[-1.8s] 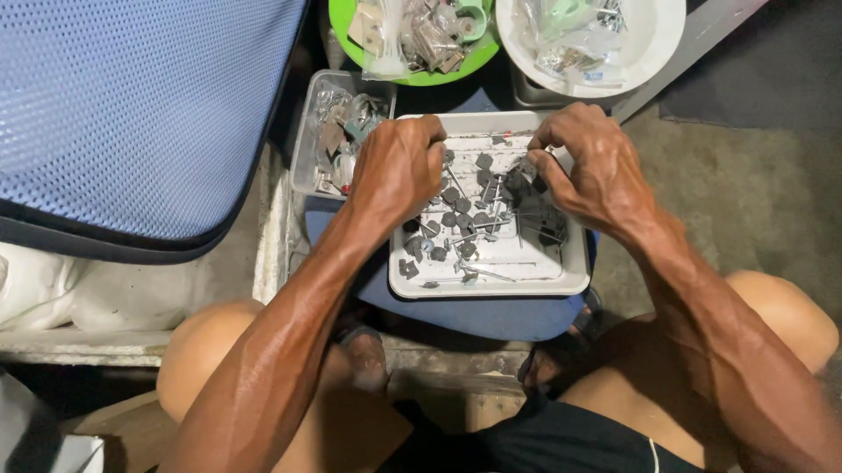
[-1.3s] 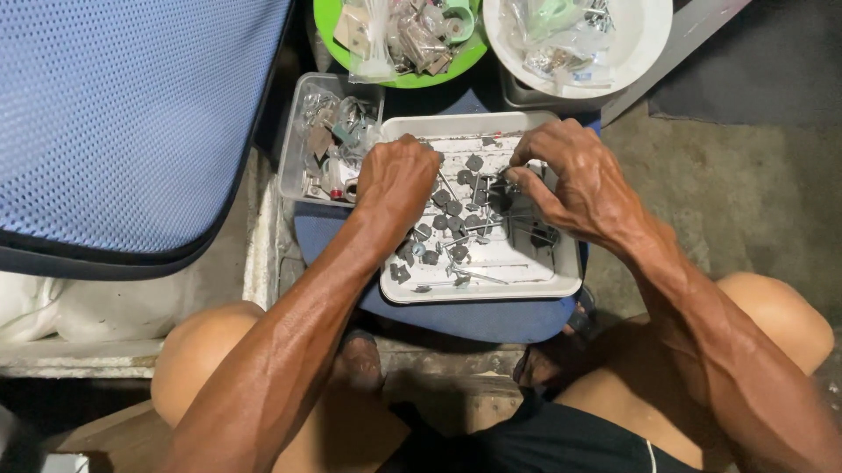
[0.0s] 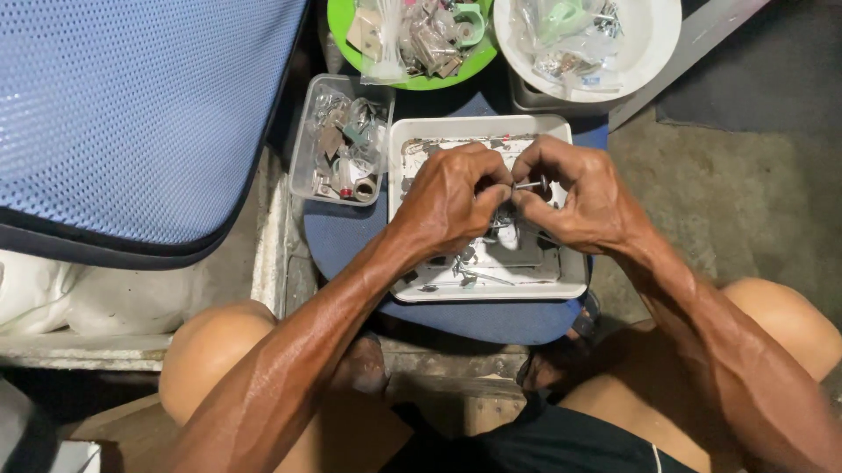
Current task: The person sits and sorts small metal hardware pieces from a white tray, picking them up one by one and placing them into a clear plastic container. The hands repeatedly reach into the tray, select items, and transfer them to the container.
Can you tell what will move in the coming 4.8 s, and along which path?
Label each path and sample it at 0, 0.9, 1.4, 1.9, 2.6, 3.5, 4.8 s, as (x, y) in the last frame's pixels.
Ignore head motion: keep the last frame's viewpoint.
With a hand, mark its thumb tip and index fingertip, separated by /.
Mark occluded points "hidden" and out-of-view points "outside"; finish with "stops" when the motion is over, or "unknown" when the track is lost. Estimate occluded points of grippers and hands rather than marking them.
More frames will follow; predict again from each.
left hand: (501, 186)/(509, 186) (443, 198)/(440, 193) (415, 233)/(424, 235) (449, 214)/(454, 210) (444, 191)/(441, 193) (436, 214)/(443, 205) (473, 182)/(475, 178)
right hand: (518, 193)/(513, 177) (522, 198)/(527, 196) (528, 215)/(525, 191) (542, 207)/(538, 207) (501, 251)/(492, 223) (505, 235)/(489, 222) (520, 202)/(508, 193)

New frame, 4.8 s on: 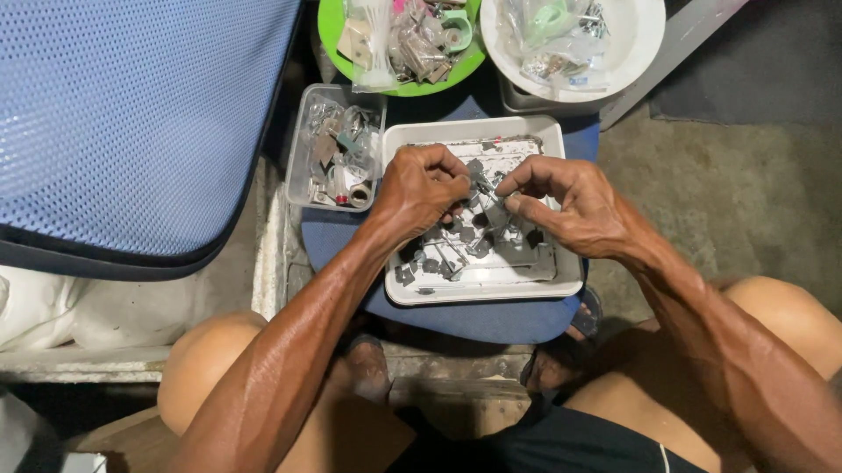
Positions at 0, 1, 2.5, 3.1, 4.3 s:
silver roofing nail: hidden hidden (478, 187) (492, 199) hidden
left hand: (465, 185)/(467, 182) (463, 177)/(474, 172) (470, 187)/(477, 178) (490, 208)/(502, 201) (458, 199)/(471, 202)
right hand: (511, 204)/(498, 195) (524, 168)/(527, 139) (513, 217)/(503, 208) (510, 208)/(503, 201) (527, 229)/(521, 218)

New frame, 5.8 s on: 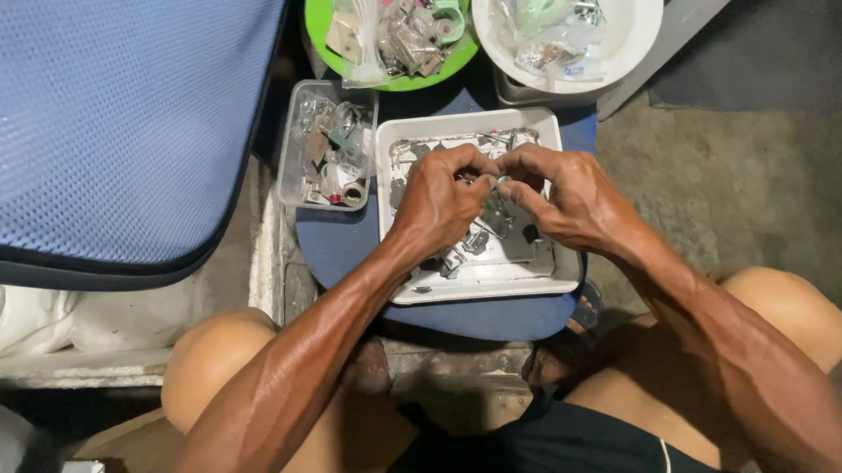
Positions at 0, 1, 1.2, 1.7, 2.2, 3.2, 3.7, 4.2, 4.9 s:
silver roofing nail: hidden hidden (486, 196) (495, 197) (491, 200) (478, 177) hidden hidden hidden
left hand: (484, 183)/(496, 177) (446, 222)/(444, 225) (442, 217)/(440, 221) (447, 210)/(448, 214) (453, 196)/(458, 198) (469, 175)/(471, 173) (447, 229)/(440, 229) (449, 230)/(449, 226) (479, 195)/(480, 192)
right hand: (505, 185)/(495, 169) (491, 234)/(486, 219) (497, 210)/(497, 204) (492, 199)/(489, 194) (488, 203)/(484, 200) (489, 185)/(477, 160) (487, 235)/(481, 226) (481, 255)/(477, 245) (519, 184)/(515, 171)

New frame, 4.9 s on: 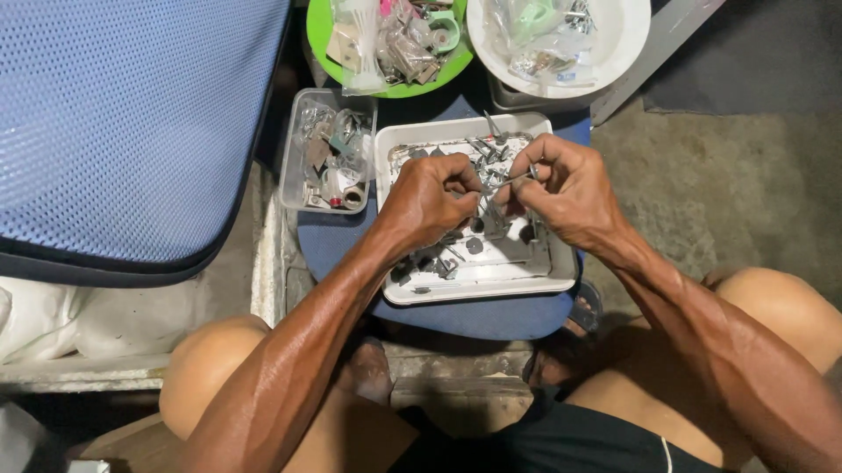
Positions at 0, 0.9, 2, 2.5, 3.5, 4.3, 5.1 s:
silver roofing nail: (518, 177) (512, 175) (498, 169) (484, 181) hidden hidden hidden
left hand: (476, 198)/(477, 195) (475, 188)/(484, 189) (478, 178)/(475, 167) (476, 184)/(489, 179) (473, 218)/(479, 216) (472, 194)/(479, 185) (469, 225)/(472, 226)
right hand: (514, 186)/(510, 174) (508, 187)/(504, 174) (525, 163)/(501, 151) (489, 196)/(482, 167) (521, 227)/(521, 222) (506, 215)/(502, 213) (563, 256)/(539, 234)

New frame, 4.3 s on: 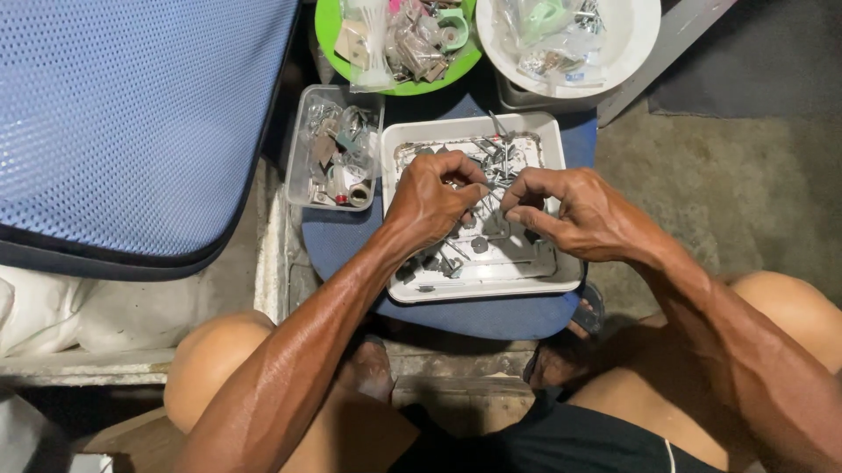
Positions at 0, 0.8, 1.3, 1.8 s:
left hand: (478, 192)/(486, 184) (474, 224)/(477, 224) (475, 249)/(479, 241) (473, 193)/(473, 192)
right hand: (512, 214)/(508, 212) (568, 256)/(544, 234) (533, 223)/(530, 213) (523, 219)/(517, 219)

